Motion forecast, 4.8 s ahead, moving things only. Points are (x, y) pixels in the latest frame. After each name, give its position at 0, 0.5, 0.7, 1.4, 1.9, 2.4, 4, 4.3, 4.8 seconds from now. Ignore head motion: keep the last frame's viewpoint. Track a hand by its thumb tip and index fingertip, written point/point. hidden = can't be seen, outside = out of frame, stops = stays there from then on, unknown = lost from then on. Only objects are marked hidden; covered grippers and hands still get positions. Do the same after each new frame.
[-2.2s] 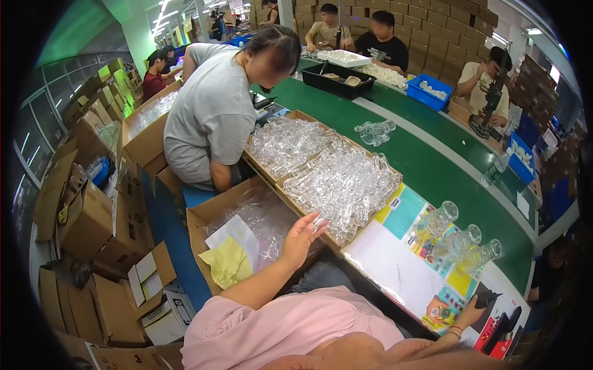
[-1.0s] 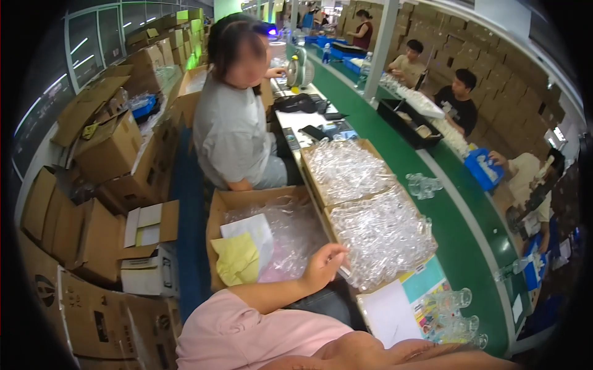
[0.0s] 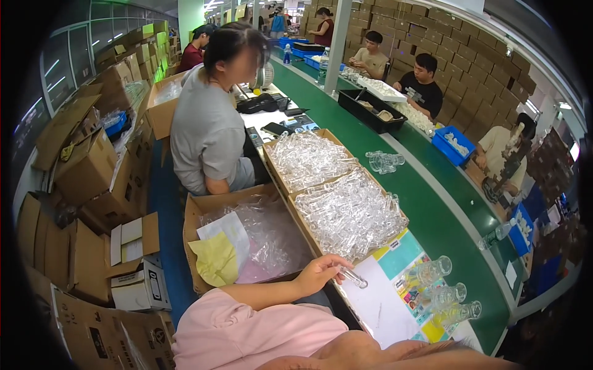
black glue bottle: hidden (430, 318) (424, 304) (439, 319) (426, 333) (428, 328) (398, 347) (405, 345) (437, 323)
clear plastic figurine arm: (352, 277) (379, 283) (381, 276) (390, 302) (395, 305) (398, 304) (384, 303) (383, 306) (395, 285)
left hand: (339, 268)/(349, 263) (367, 283)/(375, 270) (374, 281)/(381, 267) (377, 310)/(384, 294) (376, 315)/(382, 297) (377, 313)/(385, 297) (377, 314)/(386, 296) (376, 311)/(386, 294) (393, 292)/(403, 278)
right hand: (460, 354)/(461, 360) (419, 325)/(433, 312) (416, 318)/(433, 309) (458, 324)/(452, 308) (428, 339)/(442, 323) (433, 333)/(441, 317) (394, 353)/(406, 349) (394, 351)/(416, 343) (450, 325)/(447, 319)

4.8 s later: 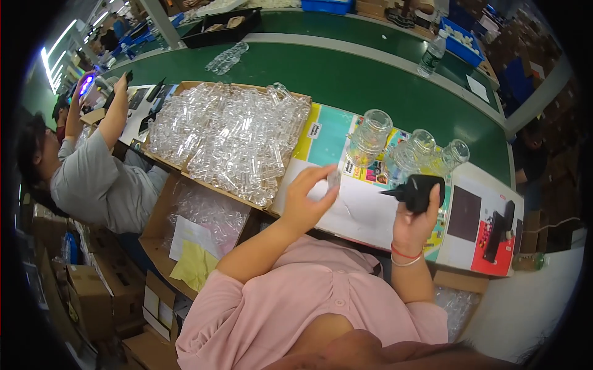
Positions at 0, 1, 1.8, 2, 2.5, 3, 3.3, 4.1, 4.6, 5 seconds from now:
black glue bottle: (420, 192) (432, 222) (434, 249) (426, 259) (417, 277) (423, 265) (410, 280) (393, 290) (410, 267) (469, 222)
clear plastic figurine arm: (334, 179) (335, 151) stops
clear plastic figurine arm: hidden hidden (375, 220) (377, 225) (378, 227) (372, 228) (364, 225) (354, 236) (356, 218) (359, 218)
left hand: (337, 189)/(335, 167) (257, 170)/(247, 168) (353, 238)/(353, 218) (352, 245)/(351, 225) (353, 245)/(354, 227) (352, 247)/(360, 232) (350, 241)/(359, 225) (348, 245)/(341, 219) (346, 233)/(344, 220) (351, 217)/(350, 195)
right hand: (438, 187)/(429, 181) (448, 216)/(437, 214) (452, 257)/(445, 225) (436, 269)/(443, 232) (410, 292)/(435, 257) (425, 276)/(436, 241) (396, 288)/(425, 266) (385, 294)/(407, 288) (402, 278)/(426, 256) (482, 227)/(481, 213)

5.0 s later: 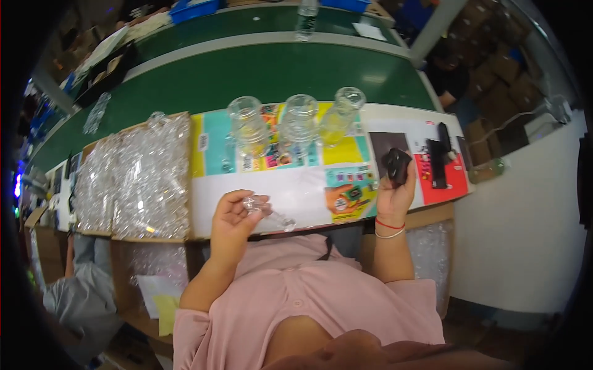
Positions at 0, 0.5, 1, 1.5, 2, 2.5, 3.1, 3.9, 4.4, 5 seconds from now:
black glue bottle: (397, 166) (402, 144) (398, 149) stops
clear plastic figurine arm: (228, 154) (228, 154) (228, 154) (228, 154) (228, 154) (228, 154) (228, 154) (228, 154) (225, 157) (245, 186)
clear plastic figurine arm: (269, 213) (291, 195) (288, 192) (317, 194) (307, 196) (289, 219) hidden hidden (176, 255) (173, 251)
clear plastic figurine body: (249, 126) (249, 126) (249, 126) (249, 126) (224, 149) (251, 196) (292, 264) (195, 215) (177, 228) (172, 217)
left hand: (259, 215)/(250, 193) (281, 185)/(284, 175) (286, 186)/(284, 183) (271, 167)/(244, 150) (248, 190)/(211, 155) (266, 246)/(228, 194) (291, 284)/(287, 233) (217, 264)/(190, 223) (177, 248)/(182, 217) (187, 243)/(182, 208)
right hand: (415, 164)/(409, 150) (393, 147)/(403, 142) (413, 161)/(436, 152) (330, 188)/(331, 170) (322, 191)/(319, 169) (303, 218)/(298, 192) (307, 236)/(286, 201) (227, 248)/(215, 197) (218, 160)/(227, 147) (243, 177)/(233, 158)

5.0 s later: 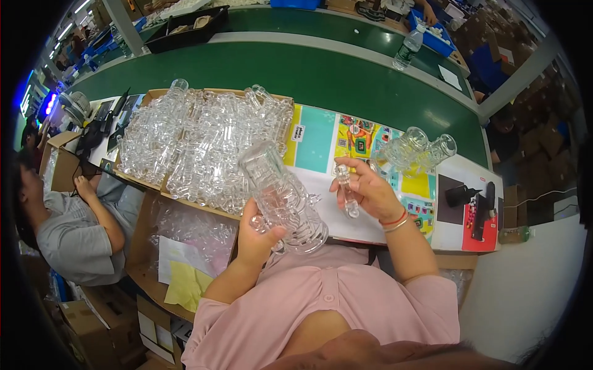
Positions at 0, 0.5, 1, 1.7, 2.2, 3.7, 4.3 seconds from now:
black glue bottle: (459, 195) (459, 195) (459, 195) (459, 195) (459, 195) (471, 205) (409, 221)
clear plastic figurine arm: (347, 191) (360, 210) (360, 215) (347, 175) (341, 155) (348, 158) (348, 158)
clear plastic figurine arm: (268, 233) (293, 239) (299, 237) hidden hidden (307, 146) (307, 146)
clear plastic figurine body: (283, 199) (317, 204) (325, 204) (375, 284) (330, 137) stops
clear plastic figurine arm: hidden hidden hidden hidden hidden (230, 176) (326, 202)
left hand: (283, 229)/(273, 191) (314, 233)/(299, 190) (320, 236)/(305, 193) (346, 292)/(367, 259) (337, 134)/(315, 121) (222, 174)/(214, 161) (323, 206)/(312, 190)
right hand: (349, 182)/(338, 161) (370, 200)/(349, 184) (364, 216)/(358, 193) (390, 259)/(357, 241) (450, 215)/(465, 207) (458, 201)/(464, 193) (402, 234)/(411, 215)

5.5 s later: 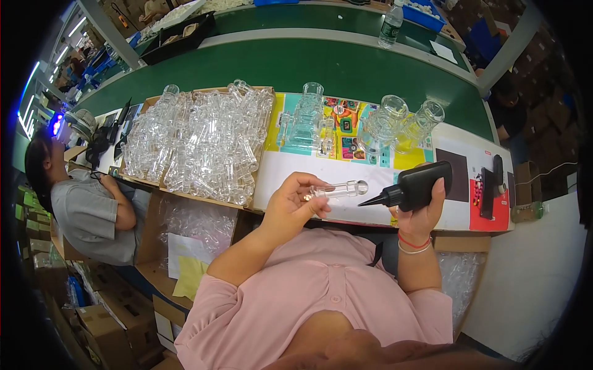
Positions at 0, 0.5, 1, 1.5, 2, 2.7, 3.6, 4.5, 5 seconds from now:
black glue bottle: (419, 187) (401, 214) (400, 216) (399, 217) (382, 250) (372, 260) (400, 175) (421, 186) (420, 189)
clear plastic figurine arm: (337, 191) (334, 193) (335, 195) (335, 195) (330, 195) (330, 201) (307, 167) (300, 169) (300, 169)
clear plastic figurine arm: hidden hidden hidden hidden hidden hidden hidden (252, 130) (316, 176)
left hand: (322, 200)/(327, 181) (323, 214)/(325, 189) (323, 217)/(325, 193) (323, 215)/(321, 195) (323, 214)/(321, 194) (323, 220)/(322, 191) (307, 177)/(300, 161) (262, 131)/(253, 119) (316, 173)/(324, 160)
right hand: (444, 180)/(426, 166) (416, 222)/(417, 189) unknown

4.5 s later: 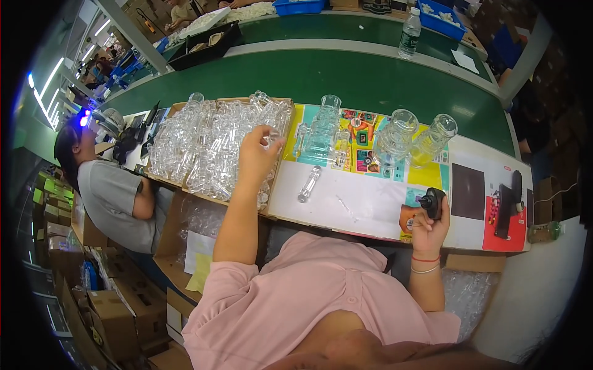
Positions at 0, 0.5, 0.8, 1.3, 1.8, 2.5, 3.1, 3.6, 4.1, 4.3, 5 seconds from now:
black glue bottle: (433, 203) (431, 206) (432, 209) (427, 205) (417, 231) (409, 238) (400, 252) (391, 268) (373, 276) (373, 273) (466, 197)
clear plastic figurine arm: (271, 140) (328, 188) (354, 202) (353, 210) (360, 201) (360, 201) (352, 205) (341, 221) (345, 220) (344, 211) (361, 210)
left hand: (281, 141)/(273, 129) (327, 185)/(337, 173) (348, 212)/(354, 193) (340, 220)/(335, 201) (343, 222)/(337, 202) (342, 225)/(339, 209) (339, 225)/(336, 210) (336, 233)/(333, 207) (334, 230)/(330, 207) (334, 226)/(326, 206) (353, 195)/(358, 182)
right hand: (446, 199)/(439, 195) (446, 199)/(438, 197) (447, 202)/(439, 199) (446, 197)/(432, 193) (429, 242)/(432, 212) (412, 247)/(424, 219) (394, 261)/(414, 237) (380, 284)/(405, 267) (383, 279)/(386, 278) (382, 276)/(383, 273) (465, 207)/(461, 198)

